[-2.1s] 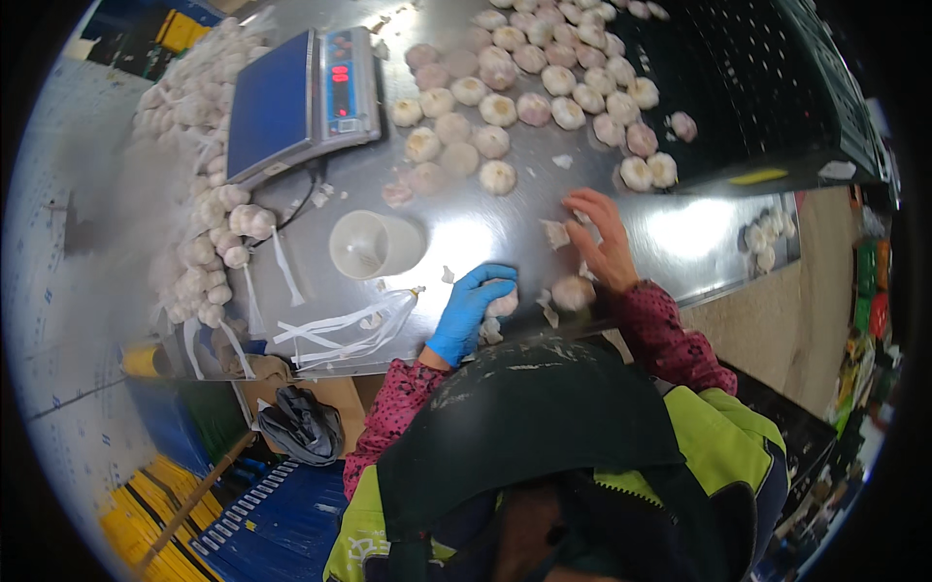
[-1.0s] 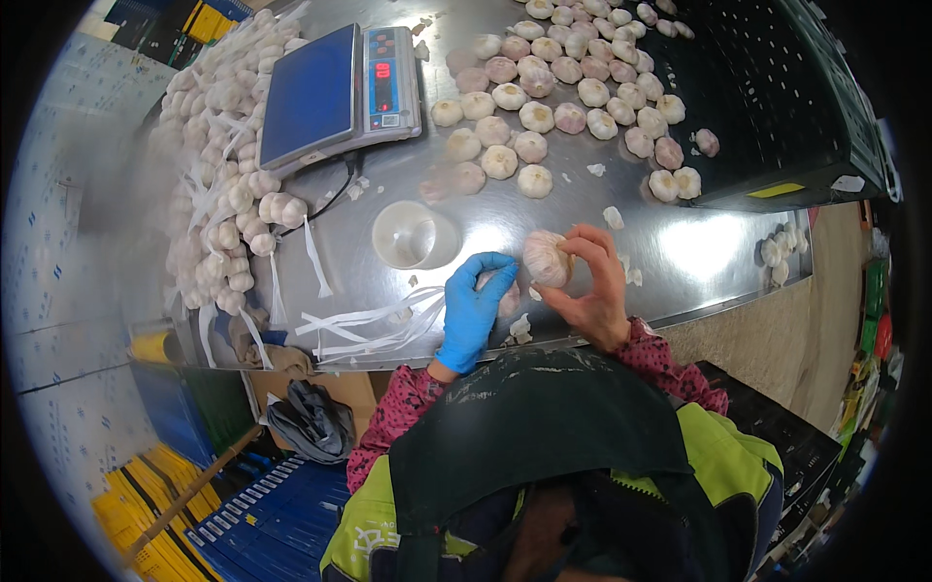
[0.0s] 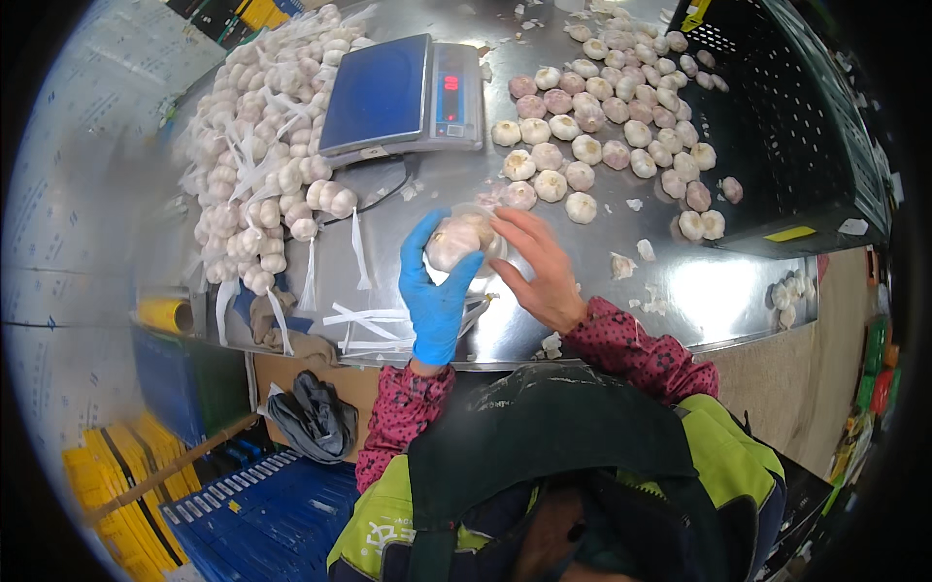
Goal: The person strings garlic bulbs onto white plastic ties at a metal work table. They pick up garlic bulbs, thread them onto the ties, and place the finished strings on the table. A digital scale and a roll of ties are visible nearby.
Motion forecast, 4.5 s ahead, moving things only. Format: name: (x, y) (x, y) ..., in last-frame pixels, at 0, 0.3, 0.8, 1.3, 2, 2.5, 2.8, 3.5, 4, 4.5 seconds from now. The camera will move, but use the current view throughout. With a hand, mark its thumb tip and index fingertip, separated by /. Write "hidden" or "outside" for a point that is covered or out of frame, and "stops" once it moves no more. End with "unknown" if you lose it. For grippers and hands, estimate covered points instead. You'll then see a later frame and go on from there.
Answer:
pinkish garlic bulb: (453, 244) (474, 236) (474, 236) (474, 236) hidden hidden hidden hidden hidden hidden
white garlic bulb: hidden hidden (638, 164) (601, 149) (476, 239) hidden hidden hidden hidden hidden
white mesh garlic sleeve: (472, 235) (472, 235) (472, 235) (472, 235) (472, 235) (484, 228) (581, 180) (556, 255) stops
left hand: (476, 260)/(433, 217) (481, 243)/(472, 213) (471, 241)/(465, 216) (471, 241)/(465, 218) (443, 249)/(439, 234) (454, 228)/(456, 219) (484, 256)/(518, 259) (543, 271)/(567, 289) (534, 279)/(537, 307) (559, 285)/(571, 304)
right hand: (501, 264)/(496, 227) (580, 253)/(582, 230) (612, 164)/(608, 138) (617, 141)/(595, 143) (477, 246)/(467, 200) (486, 225)/(479, 208) (585, 163)/(570, 131) (592, 310)/(582, 285) (585, 213)/(549, 207) (589, 220)/(543, 229)

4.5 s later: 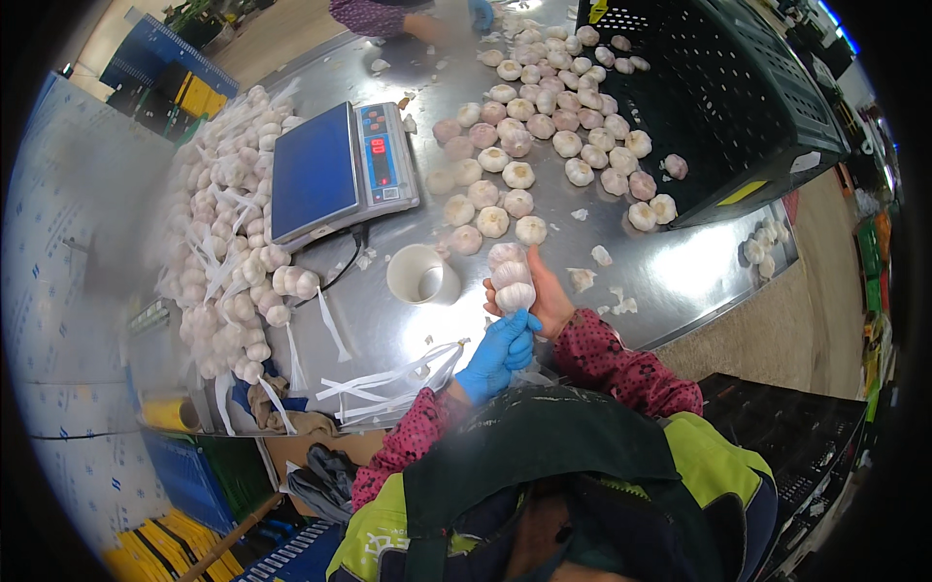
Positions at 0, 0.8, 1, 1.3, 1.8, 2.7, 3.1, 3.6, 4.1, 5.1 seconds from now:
white mesh garlic sleeve: (511, 281) (512, 267) (508, 262) (516, 279) (520, 325) (507, 305) (531, 313) (288, 357) hidden hidden
white mesh garlic sleeve: hidden hidden hidden hidden hidden hidden hidden hidden (419, 358) (521, 340)
bundle of white mesh sleeves: (390, 384) (390, 384) (390, 384) (390, 384) (390, 384) (390, 384) (390, 384) (390, 384) (362, 393) (369, 395)
left hand: (522, 314)/(538, 329) (519, 285)/(542, 300) (513, 283)/(529, 308) (507, 308)/(501, 307) (501, 323)/(495, 318) (506, 307)/(502, 301) (531, 320)/(525, 310) (261, 373)/(263, 370) (421, 343)/(418, 328) (485, 311)/(499, 296)
right hand: (537, 243)/(495, 264) (546, 348)/(548, 345) (540, 347)/(542, 347) (528, 299)/(539, 298) (497, 306)/(494, 309) (531, 274)/(535, 275) (560, 281)/(567, 278) (515, 315)/(513, 309) (478, 342)/(478, 339) (573, 364)/(569, 358)

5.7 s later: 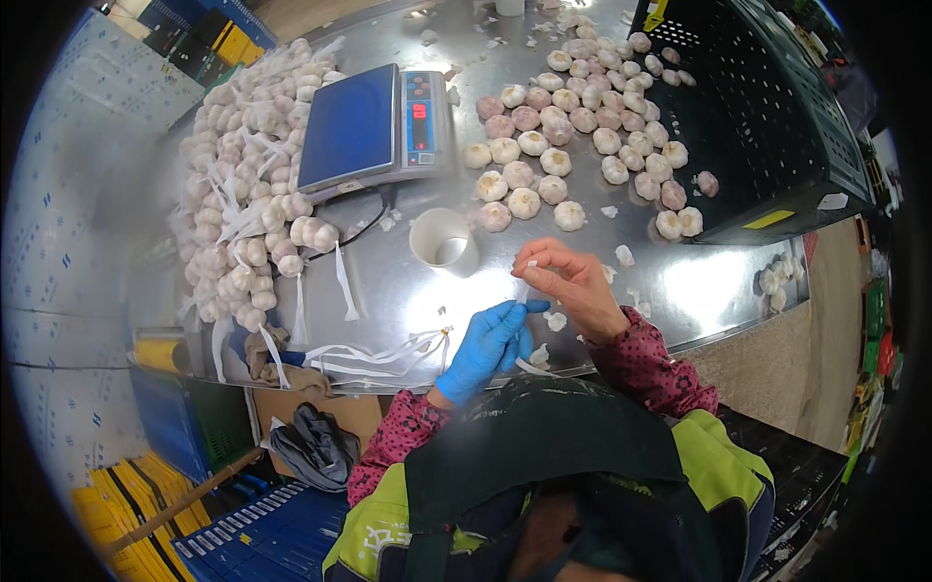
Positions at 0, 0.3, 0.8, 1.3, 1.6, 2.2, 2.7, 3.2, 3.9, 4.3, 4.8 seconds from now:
white plastic tube: (443, 240) (443, 240) (443, 240) (443, 240) (443, 240) (449, 274) stops
white mesh garlic sleeve: (523, 298) (507, 319) (485, 310) (448, 284) (447, 238) (445, 268) stops
pinkish garlic bulb: hidden hidden hidden hidden hidden hidden (560, 139) (561, 263) (544, 319) (415, 266) (451, 262)
large white garlic bulb: hidden hidden hidden hidden hidden hidden hidden (657, 167) (622, 200) (493, 241) hidden
left hand: (521, 305)/(542, 310) (508, 301)/(520, 293) (488, 294)/(496, 291) (413, 267)/(422, 252) (416, 256)/(422, 259) (466, 304)/(435, 272) (516, 315)/(519, 298) (559, 290)/(544, 250) (548, 349)/(536, 294) (439, 275)/(397, 248) (463, 279)/(432, 243)
right hand: (529, 278)/(522, 275) (507, 296)/(530, 297) (514, 267)/(514, 273) (484, 281)/(478, 272) (474, 225)/(477, 219) (480, 287)/(461, 232) (550, 143)/(559, 124) (655, 175)/(649, 154) (654, 185)/(607, 176) (495, 268)/(490, 212) (552, 246)/(554, 217)

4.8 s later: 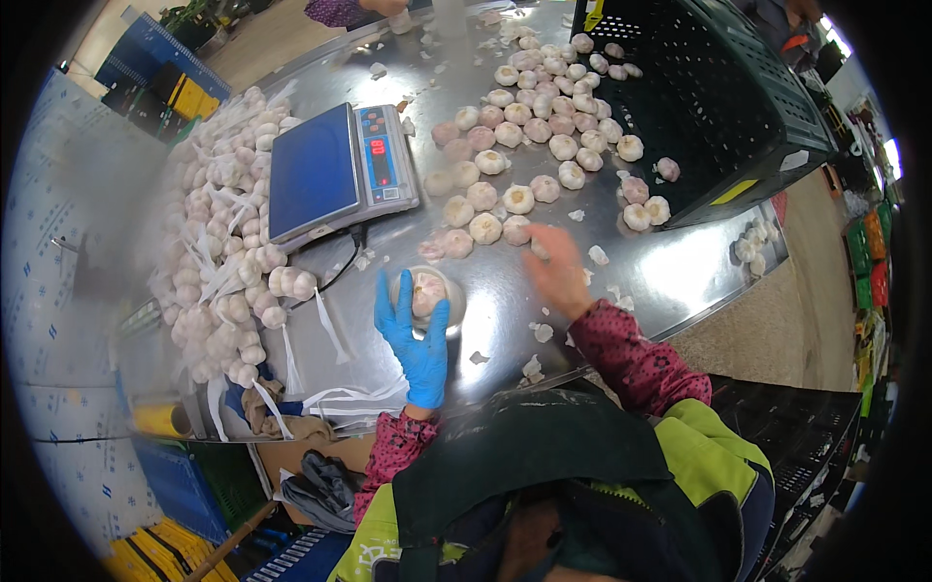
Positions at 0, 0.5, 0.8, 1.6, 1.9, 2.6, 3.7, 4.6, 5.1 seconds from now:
white plastic tube: (438, 301) (438, 301) (438, 301) (438, 301) (421, 299) (386, 270) stops
white mesh garlic sleeve: (430, 295) (430, 295) (430, 295) (418, 287) (439, 287) (496, 286) (492, 270) (493, 312) (475, 316)
white garlic bulb: (545, 188) (528, 181) (457, 242) hidden hidden hidden hidden hidden hidden
left hand: (442, 307)/(406, 277) (420, 308)/(382, 285) (412, 309)/(383, 288) (429, 313)/(386, 281) (456, 299)/(392, 266) (487, 303)/(521, 308) (494, 295)/(513, 301) (488, 313)/(487, 304) (463, 316)/(460, 318)
right hand: (522, 259)/(519, 231) (531, 191)/(521, 170) (473, 244)/(450, 226) (434, 290)/(412, 277) (448, 270)/(433, 259) (541, 370)/(524, 363) (501, 346)/(497, 351) (497, 278)/(505, 277) (482, 306)/(477, 300)

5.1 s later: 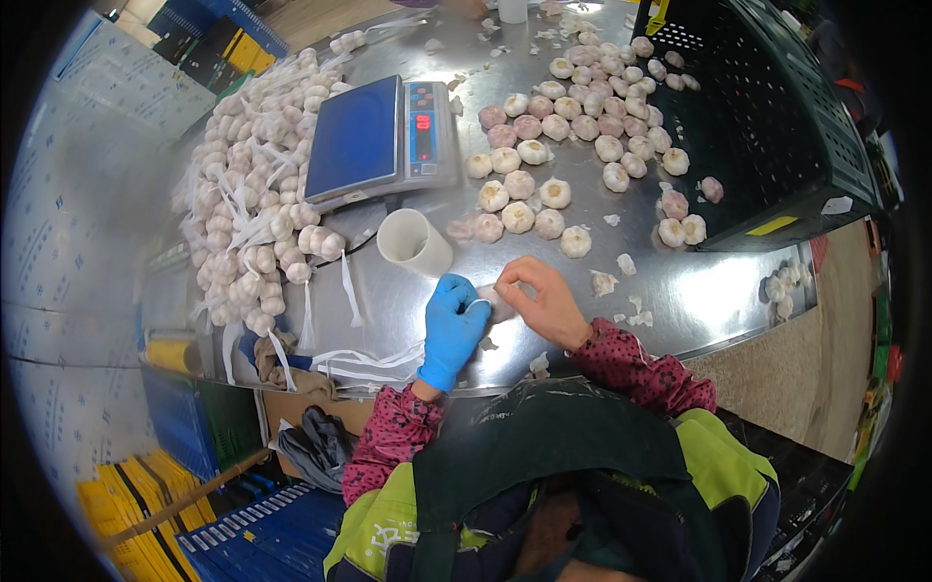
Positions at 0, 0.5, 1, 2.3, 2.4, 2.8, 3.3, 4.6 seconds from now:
white mesh garlic sleeve: (494, 303) (498, 287) (499, 284) (383, 310) (305, 292) (344, 283) (397, 272) (397, 272)
white mesh garlic sleeve: hidden hidden hidden hidden hidden hidden (446, 340) (535, 355)
left hand: (482, 300)/(479, 301) (476, 288)/(484, 293) (477, 294)/(482, 295) (339, 324)/(345, 320) (278, 315)/(280, 309) (254, 255)/(250, 243) (447, 332)/(445, 320) (497, 296)/(519, 294)
right hand: (501, 294)/(498, 287) (510, 292)/(500, 283) (511, 286)/(498, 265) (514, 291)/(526, 295) (502, 311)/(514, 313) (471, 353)/(459, 346) (472, 344)/(474, 328) (555, 328)/(555, 317)

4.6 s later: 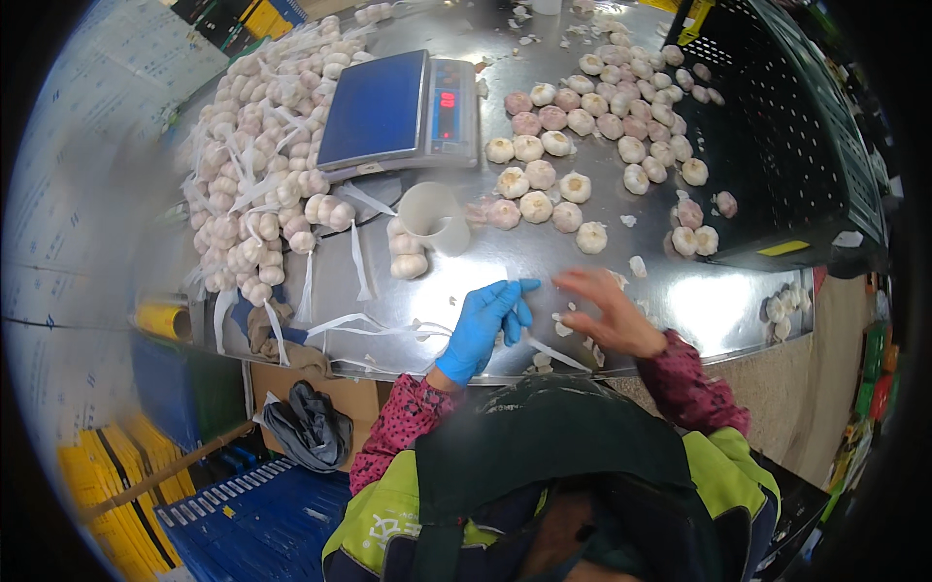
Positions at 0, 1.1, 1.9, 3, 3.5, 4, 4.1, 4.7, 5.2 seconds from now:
white plastic tube: (434, 218) (434, 218) (434, 218) (486, 268) stops
white mesh garlic sleeve: (546, 349) (495, 315) (432, 206) (486, 263) stops
white garlic bulb: hidden hidden hidden hidden hidden (640, 150) (625, 191) (559, 331) (559, 337)
white garlic bulb: hidden hidden hidden hidden hidden (651, 171) (651, 171) (625, 165) (625, 146)
left hand: (512, 285)/(534, 286) (487, 280)/(489, 275) (389, 212)/(380, 201) (487, 307)/(454, 271) (520, 338)/(519, 322) (566, 324)/(561, 297) (585, 304)/(569, 263) (570, 350)/(566, 309) (566, 364)/(572, 315)
right hand: (567, 323)/(568, 312) (505, 282)/(502, 282) (459, 179)/(471, 175) (564, 217)/(565, 175) (634, 122)/(646, 106) (631, 164)/(643, 140) (621, 203)/(624, 171) (614, 153)/(612, 145) (627, 157)/(613, 137)

